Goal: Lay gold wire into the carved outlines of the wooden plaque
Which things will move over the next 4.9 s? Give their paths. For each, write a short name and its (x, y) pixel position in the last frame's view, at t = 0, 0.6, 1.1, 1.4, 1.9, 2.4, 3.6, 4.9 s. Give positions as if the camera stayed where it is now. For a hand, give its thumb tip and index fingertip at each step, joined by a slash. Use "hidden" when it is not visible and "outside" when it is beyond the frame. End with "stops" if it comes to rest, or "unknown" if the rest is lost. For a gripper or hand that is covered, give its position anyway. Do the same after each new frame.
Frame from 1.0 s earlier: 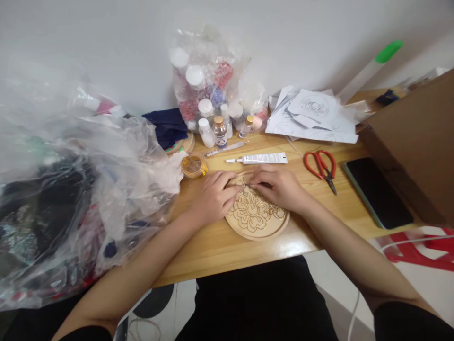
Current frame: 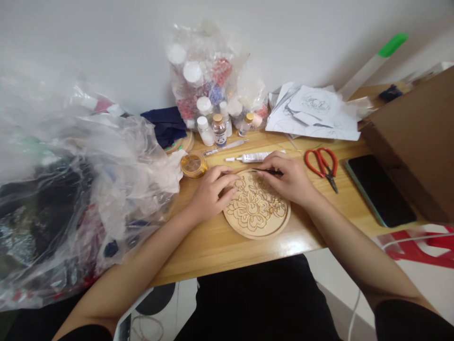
black metal tweezers: (270, 170) (270, 170) (271, 169) (271, 169) (271, 169) (271, 169) (272, 169) (261, 182)
left hand: (234, 188)/(241, 181) (238, 192)/(243, 186) (238, 193)/(243, 184) (238, 193)/(240, 184) (238, 193)/(241, 183) (239, 193)/(242, 184) (240, 195)/(242, 188) (236, 189)/(238, 184)
right hand: (258, 172)/(259, 173) (259, 170)/(260, 171) (259, 170)/(261, 171) (260, 170)/(261, 171) (260, 169)/(261, 170) (260, 169)/(261, 170) (260, 169)/(261, 169) (253, 182)/(251, 187)

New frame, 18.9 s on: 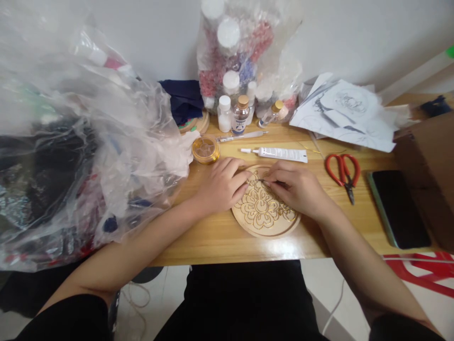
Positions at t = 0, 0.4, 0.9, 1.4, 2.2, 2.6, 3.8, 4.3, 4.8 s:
black metal tweezers: (277, 183) (283, 178) (276, 183) (280, 181) (441, 296) hidden (388, 277) (336, 226) (328, 219)
right hand: (267, 181)/(265, 185) (269, 179)/(268, 182) (267, 180)/(265, 186) (269, 178)/(267, 181) (428, 290)/(414, 305) unknown

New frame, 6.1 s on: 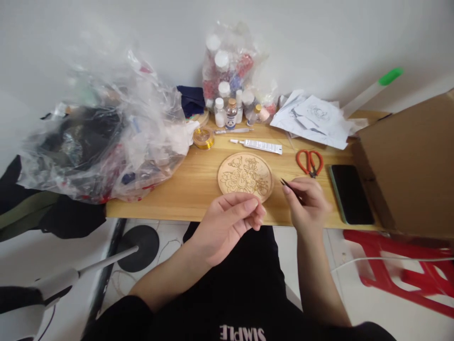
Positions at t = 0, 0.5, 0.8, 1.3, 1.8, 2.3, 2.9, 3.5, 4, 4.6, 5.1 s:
black metal tweezers: (292, 191) (286, 221) (285, 224) (288, 223) (289, 223) (291, 227) (292, 231) (291, 225) (273, 214) (312, 223) (332, 242)
left hand: (261, 200)/(260, 204) (272, 209)/(271, 215) (274, 214)/(274, 219) (274, 216)/(276, 221) (274, 214)/(278, 219) (278, 214)/(281, 220) (278, 214)/(276, 223) (277, 216)/(282, 218) (204, 199)/(199, 201) (143, 240)/(135, 261) (116, 248)/(116, 250)
right hand: (284, 188)/(285, 186) (286, 225)/(289, 220) (286, 219)/(290, 233) (290, 219)/(297, 233) (290, 220)/(297, 233) (291, 220)/(300, 232) (293, 222)/(299, 240) (292, 225)/(298, 235) (279, 213)/(275, 217) (304, 216)/(304, 220) (318, 229)/(318, 230)

